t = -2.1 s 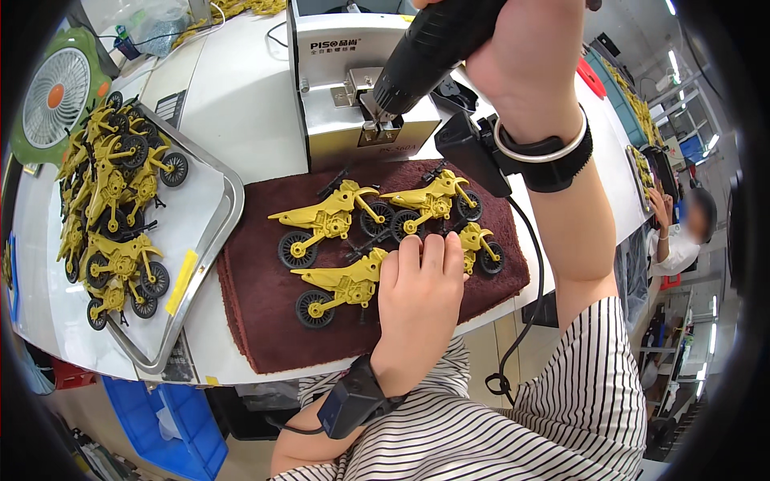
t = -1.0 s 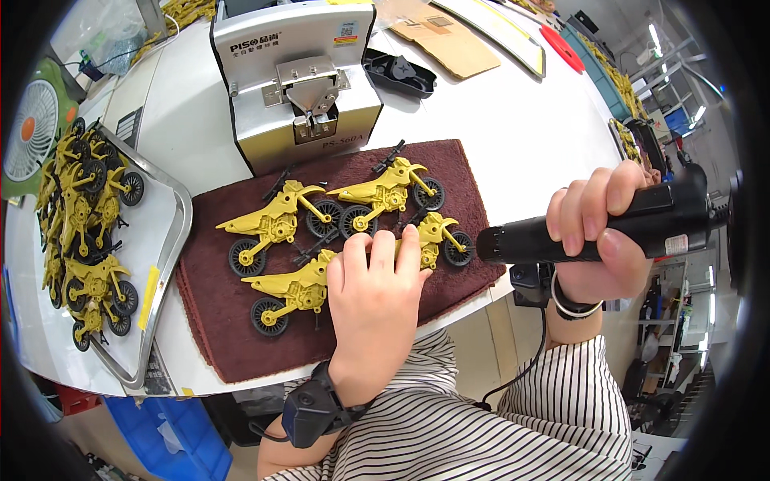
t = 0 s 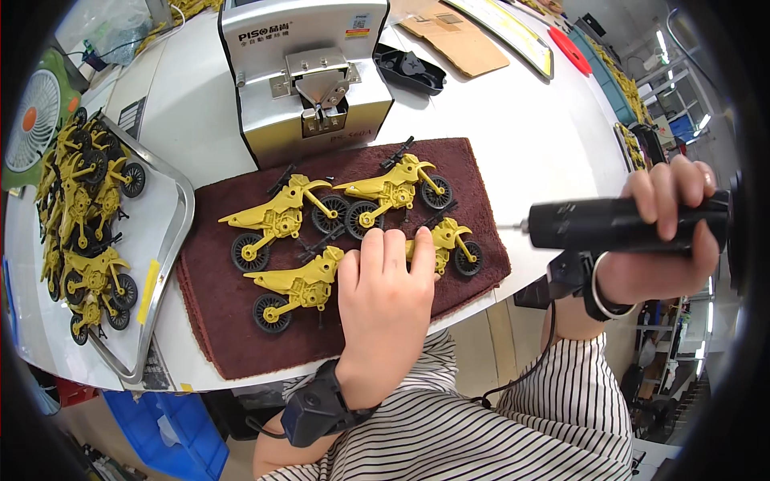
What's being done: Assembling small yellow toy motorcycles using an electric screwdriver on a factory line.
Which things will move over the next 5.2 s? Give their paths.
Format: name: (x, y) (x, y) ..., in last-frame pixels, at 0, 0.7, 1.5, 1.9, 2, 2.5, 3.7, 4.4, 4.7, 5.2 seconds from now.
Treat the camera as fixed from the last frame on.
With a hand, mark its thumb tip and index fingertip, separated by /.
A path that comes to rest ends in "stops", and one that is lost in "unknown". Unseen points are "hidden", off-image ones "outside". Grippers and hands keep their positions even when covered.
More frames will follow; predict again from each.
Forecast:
black electric screwdriver: (626, 225) outside (551, 298) (535, 303) (536, 306) (572, 52) (532, 202) (540, 183) (535, 59) outside
left hand: (429, 280)/(423, 235) (459, 278)/(468, 232) (469, 273)/(474, 230) (469, 276)/(470, 228) (470, 276)/(472, 228) (468, 278)/(476, 230) (480, 285)/(466, 250) (474, 285)/(472, 239) (463, 320)/(478, 258) (408, 360)/(389, 284)

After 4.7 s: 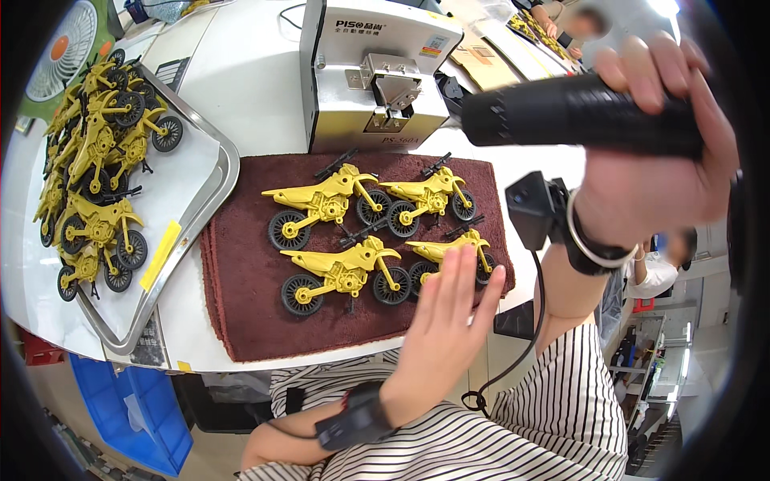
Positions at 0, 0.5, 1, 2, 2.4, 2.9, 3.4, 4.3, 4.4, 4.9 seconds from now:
black electric screwdriver: (587, 114) (527, 33) (506, 267) (599, 179) (533, 39) (551, 184) (519, 226) (523, 40) (525, 40) (566, 294)
left hand: (469, 325)/(494, 267) (415, 358)/(418, 279) (391, 343)/(393, 286) (387, 351)/(407, 271) (376, 348)/(406, 271) (366, 336)/(406, 267) (363, 327)/(405, 267) (373, 344)/(364, 269) (372, 342)/(365, 268) (360, 320)/(362, 274)
right hand: (704, 116)/(691, 66) outside (514, 340)/(564, 247) unknown

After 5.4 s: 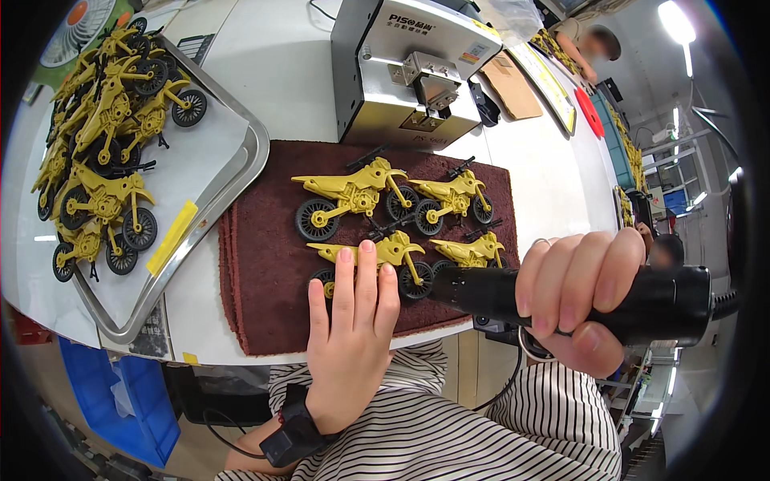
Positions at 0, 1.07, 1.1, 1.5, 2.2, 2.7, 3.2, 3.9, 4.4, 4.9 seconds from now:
black electric screwdriver: (575, 298) (579, 60) (576, 57) (578, 126) (466, 316) (546, 256) (583, 69) (567, 57) (585, 105) (575, 67)
left hand: (374, 321)/(382, 270) (395, 327)/(424, 255) (395, 327)/(425, 255) (404, 322)/(429, 256) (415, 293)/(421, 249) (403, 297)/(413, 251) (395, 311)/(428, 252) stops
right hand: (572, 350)/(613, 287) (629, 17)/outside (617, 11)/outside (670, 109)/(648, 51) (467, 406)/(541, 320) (687, 309)/(709, 210) (625, 35)/(615, 9) (601, 18)/outside (675, 88)/(655, 31) (612, 28)/(601, 2)

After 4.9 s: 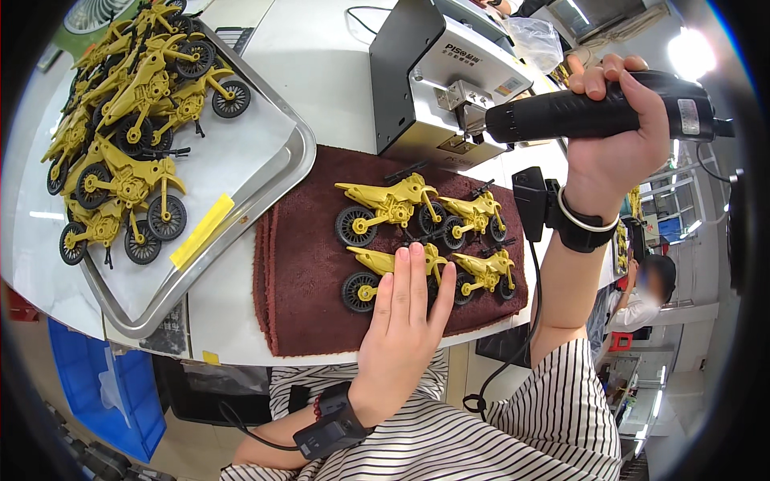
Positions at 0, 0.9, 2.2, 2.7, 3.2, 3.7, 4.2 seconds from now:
black electric screwdriver: (596, 113) (598, 160) (600, 300) (600, 305) (591, 316) (599, 342) (608, 337)
left hand: (413, 318)/(448, 265) (413, 318)/(446, 265) (443, 339)/(425, 333) (445, 338)/(427, 333) (437, 328)/(428, 327) (443, 331)/(438, 328) (439, 334)/(438, 321)
right hand: (631, 85)/(625, 58) (661, 146)/(648, 95) (692, 297)/(695, 244) (684, 310)/(691, 257) (660, 340)/(684, 282) (639, 378)/(679, 335) (671, 367)/(694, 322)

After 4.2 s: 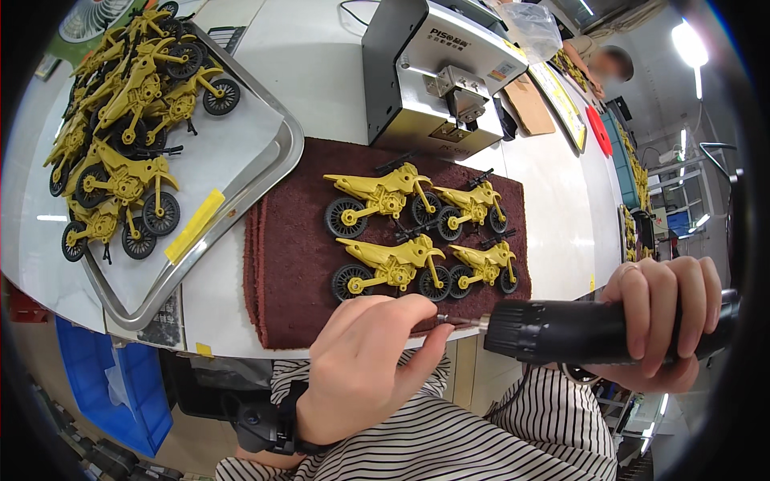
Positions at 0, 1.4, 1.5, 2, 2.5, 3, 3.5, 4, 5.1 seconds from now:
black electric screwdriver: (608, 332) (505, 153) (526, 154) (544, 155) (625, 279) (596, 290) (596, 293) stops
yellow toy motorcycle: (392, 263) (392, 263) (392, 263) (392, 263) (388, 264) (437, 341) (448, 364) (409, 332) (393, 312)
left hand: (430, 327)/(425, 314) (435, 336)/(417, 269) (442, 340)/(428, 271) (440, 340)/(425, 260) (391, 303)/(393, 248) (419, 342)/(425, 358) (420, 356)/(416, 392) (426, 362)/(373, 302) (417, 378)/(324, 256)
right hand: (676, 367)/(702, 316) (441, 193)/(437, 95) (462, 199)/(465, 99) (481, 186)/(477, 90) (650, 285)/(660, 253) (606, 292)/(618, 266) (602, 295)/(615, 268) (601, 297)/(614, 270) unknown

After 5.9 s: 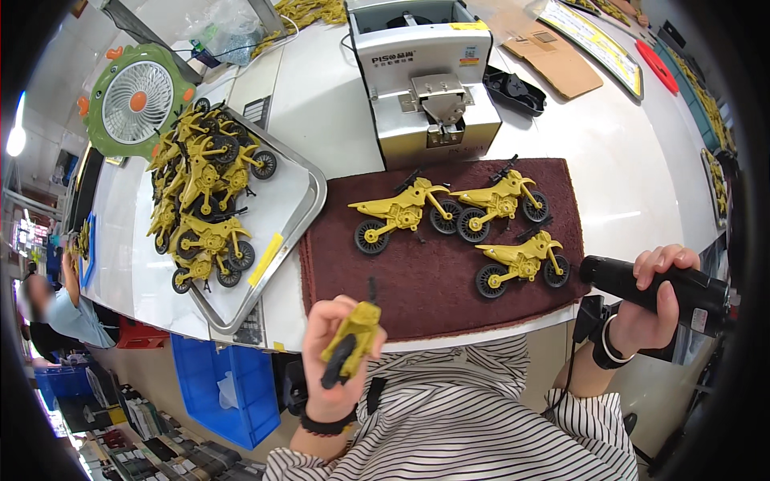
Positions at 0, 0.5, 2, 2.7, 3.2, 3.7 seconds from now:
black electric screwdriver: (657, 286) (654, 289) (673, 266) (497, 35) (533, 168) (497, 289)
yellow toy motorcycle: (351, 340) (278, 390) (523, 204) stops
yellow toy motorcycle: (401, 209) (401, 209) (398, 259) (423, 282) (430, 282) (429, 282)
left hand: (340, 370)/(347, 316) (287, 399)/(274, 382) (398, 293)/(399, 244) (432, 312)/(414, 270) (440, 314)/(423, 268) (437, 313)/(421, 267)
right hand: (664, 293)/(678, 255) (661, 292)/(677, 254) (697, 281)/(706, 238) outside (620, 156)/(608, 71) (490, 359)/(535, 288)

